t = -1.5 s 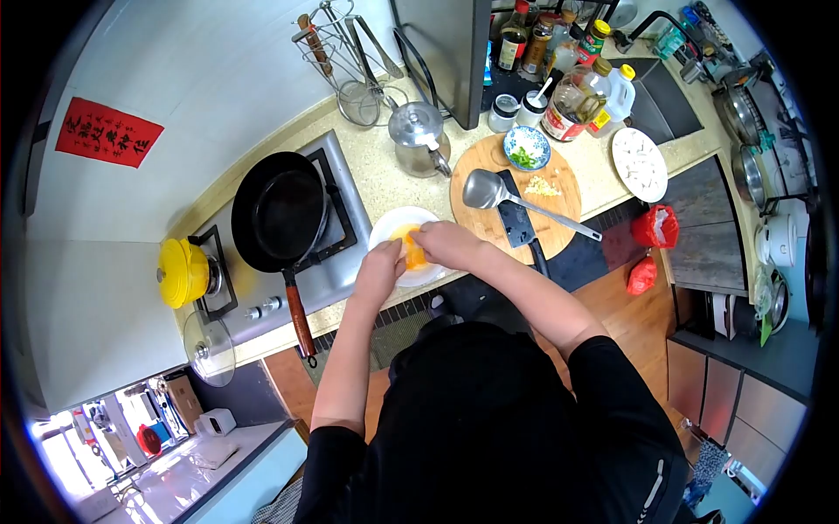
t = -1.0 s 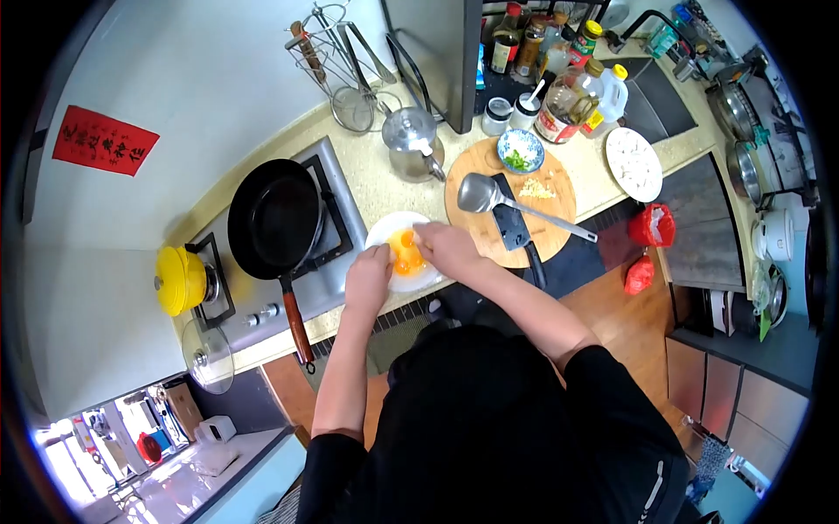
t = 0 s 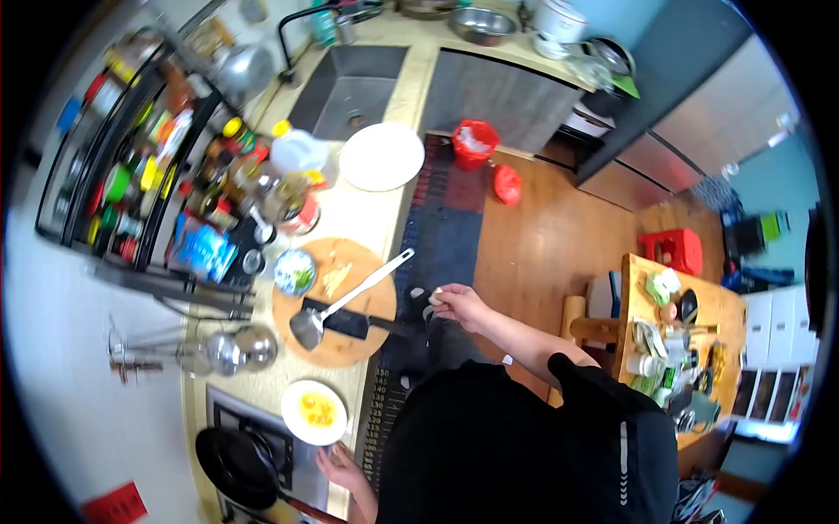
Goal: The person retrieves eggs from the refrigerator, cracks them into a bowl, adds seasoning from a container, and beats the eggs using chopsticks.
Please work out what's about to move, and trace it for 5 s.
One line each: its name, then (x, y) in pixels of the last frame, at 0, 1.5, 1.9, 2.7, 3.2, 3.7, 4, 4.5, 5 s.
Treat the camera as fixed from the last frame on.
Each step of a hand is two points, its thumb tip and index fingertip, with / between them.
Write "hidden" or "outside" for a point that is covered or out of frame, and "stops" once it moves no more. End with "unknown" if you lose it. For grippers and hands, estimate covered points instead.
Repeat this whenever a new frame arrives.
brown egg: hidden (329, 370) (325, 366) (306, 416) (310, 415) (314, 416) (313, 416) (296, 418) (307, 405)
left hand: (336, 447)/(321, 448) (339, 429)/(311, 425) (308, 437)/(303, 436) (315, 421)/(296, 410) (314, 421)/(304, 410) (319, 419)/(307, 410) (319, 420)/(305, 411) (303, 435)/(292, 427) (314, 434)/(302, 430)
right hand: (436, 293)/(436, 292) (334, 375)/(322, 368) (332, 370)/(319, 362) (302, 414)/(304, 411) (315, 418)/(304, 413) (318, 416)/(311, 413) (321, 416)/(308, 410) (305, 410)/(289, 402) (309, 415)/(300, 401)

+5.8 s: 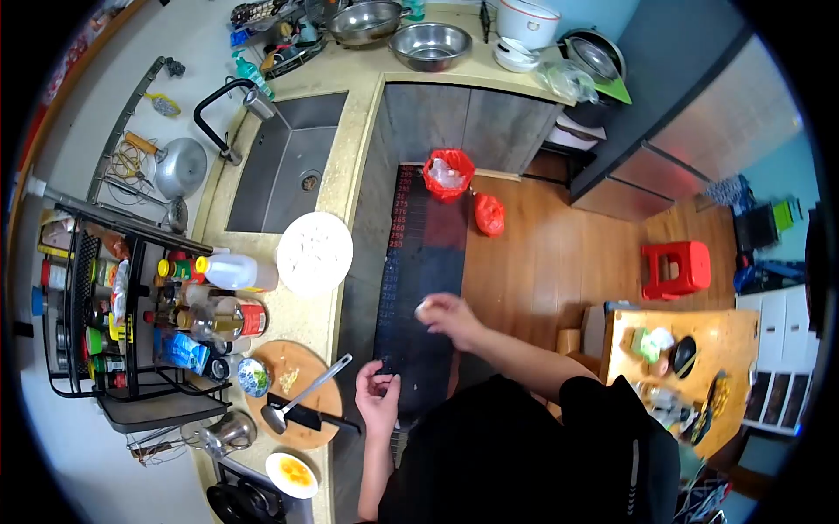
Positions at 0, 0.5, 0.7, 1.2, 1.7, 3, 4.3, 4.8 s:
small seasoning jar: (219, 368) (219, 368) (219, 368) (219, 368) (221, 370) (293, 509) (218, 420) (214, 375)
small seasoning spoon: hidden hidden hidden hidden hidden (264, 519) (204, 429) (207, 377)
left hand: (396, 378)/(381, 364) (340, 396)/(356, 396) (309, 421)/(322, 436) (228, 385)/(213, 392) (220, 367)/(212, 368) (297, 497)/(285, 512) (234, 409)/(212, 414) (224, 362)/(212, 375)
right hand: (422, 313)/(423, 306) (447, 165)/(445, 173) (417, 233)/(417, 235) (216, 379)/(219, 371) (217, 372)/(223, 364) (272, 493)/(281, 487) (266, 409)/(275, 397) (365, 367)/(374, 362)

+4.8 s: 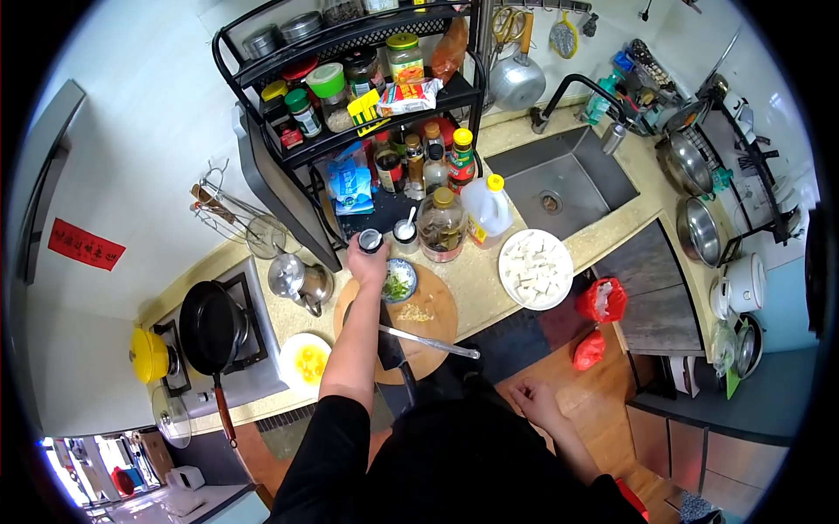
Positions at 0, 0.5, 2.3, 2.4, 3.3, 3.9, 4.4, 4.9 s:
pair of metal chopsticks: hidden hidden (726, 310) (726, 316) (422, 504) (393, 408) (332, 369) (334, 384)
left hand: (387, 242)/(360, 235) (387, 238)/(369, 228) (627, 382)/(628, 375) (629, 387)/(629, 382) (391, 494)/(412, 492) (349, 443)/(369, 429) (299, 390)/(309, 386) (295, 374)/(304, 367)
right hand: (511, 389)/(515, 392) (484, 387)/(490, 386) (744, 317)/(739, 319) (750, 331)/(751, 333) (451, 509)/(430, 493) (380, 397)/(373, 409) (337, 366)/(340, 367) (346, 377)/(345, 380)

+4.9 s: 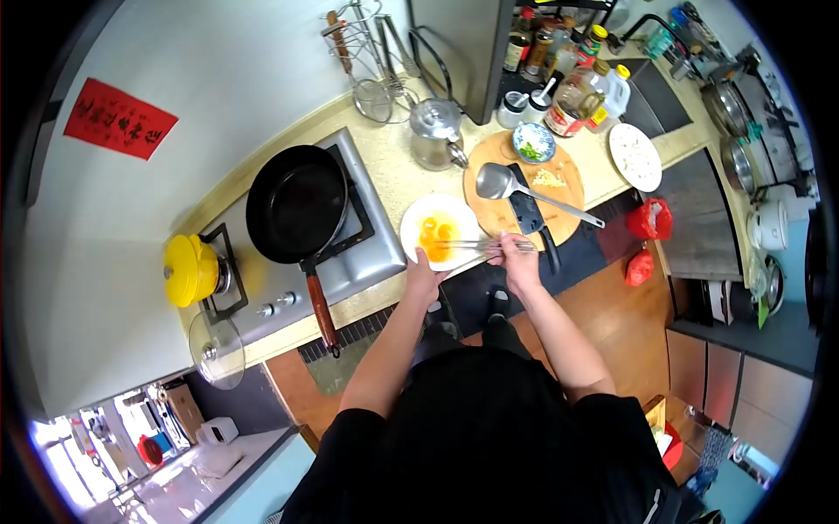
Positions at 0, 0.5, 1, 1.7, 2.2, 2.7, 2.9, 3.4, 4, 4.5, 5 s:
white bowl: (439, 232) (460, 251) (480, 253) (485, 250) (485, 249) (494, 248) (498, 247) (503, 247) (518, 250) (525, 250) (526, 252)
pair of metal chopsticks: (485, 245) (514, 250) (546, 259) (550, 252) (545, 260) (570, 250) (574, 255) (567, 267) (579, 272) (596, 263) (589, 276)
left hand: (418, 248)/(423, 243) (424, 258)/(435, 255) (443, 260)/(451, 253) (446, 255)/(457, 249) (443, 251)/(462, 248) (454, 248)/(467, 244) (458, 245)/(471, 241) (465, 242)/(479, 239) (483, 239)/(496, 239) (493, 237)/(505, 238) (493, 238)/(507, 238)
right hand: (503, 233)/(498, 238) (532, 233)/(528, 239) (562, 242)/(556, 248) (576, 238)/(568, 242) (560, 243)/(552, 249) (591, 238)/(583, 244) (587, 246)/(580, 253) (586, 249)/(578, 255) (595, 255)/(587, 262) (617, 254)/(606, 259) (604, 259)/(595, 264)

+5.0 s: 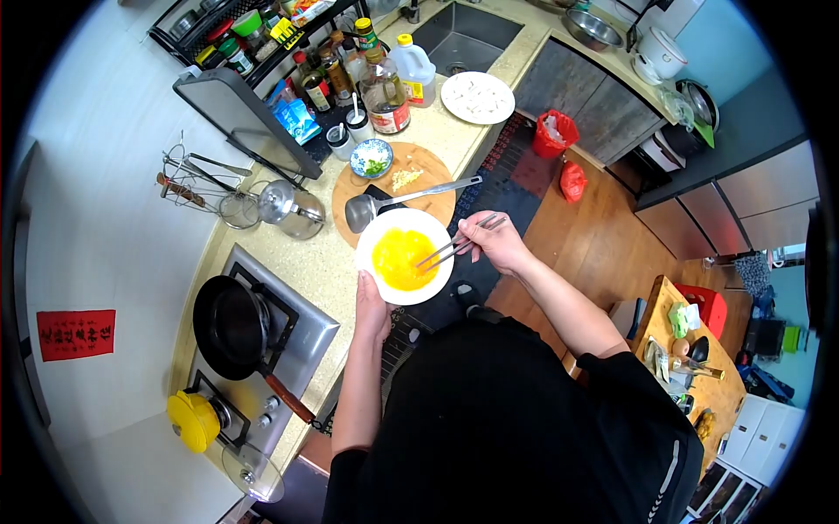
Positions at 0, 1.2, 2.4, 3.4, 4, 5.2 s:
pair of metal chopsticks: (461, 242) (461, 236) (458, 238) (482, 241) (466, 255) (475, 241)
right hand: (465, 218)/(462, 228) (464, 213)/(462, 225) (468, 212)/(464, 223) (480, 222)/(476, 231) (475, 229)/(471, 242) (481, 223)/(476, 233)

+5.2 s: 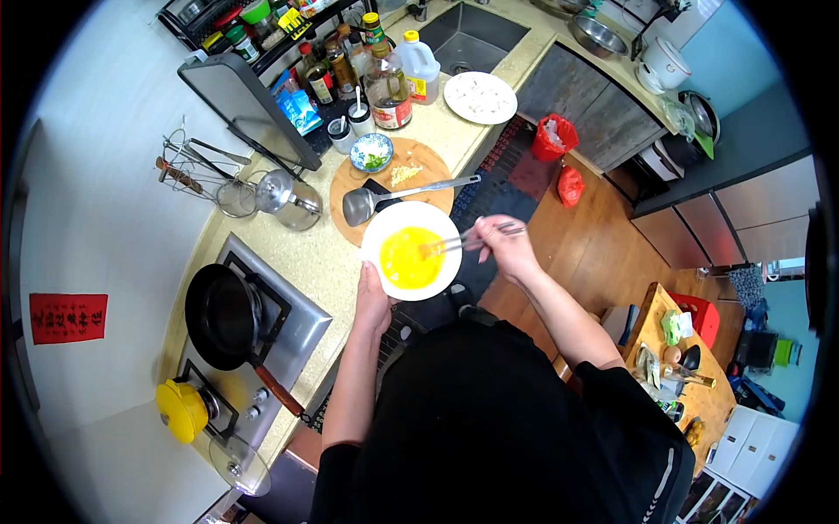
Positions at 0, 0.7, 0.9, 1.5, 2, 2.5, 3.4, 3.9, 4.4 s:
white bowl: (412, 250) (410, 252) (408, 252) (401, 250) (398, 254) (358, 274) (330, 271) stops
pair of metal chopsticks: (472, 238) (473, 244) (476, 240) (464, 232) (460, 244) (406, 260) (360, 266) (361, 256) (361, 256)
left hand: (367, 260)/(384, 253) (364, 260)/(384, 254) (362, 259)/(383, 254) (358, 260)/(376, 253) (352, 264)/(374, 256) (331, 293)/(344, 285) (309, 292)/(320, 289) (382, 265)/(379, 261) (496, 132)/(488, 135)
right hand: (479, 220)/(474, 229) (477, 223)/(474, 235) (481, 219)/(479, 229) (483, 214)/(476, 223) (466, 218)/(460, 230) (406, 244)/(404, 252) (440, 306)/(436, 306) (544, 145)/(540, 146) (529, 100)/(526, 99)

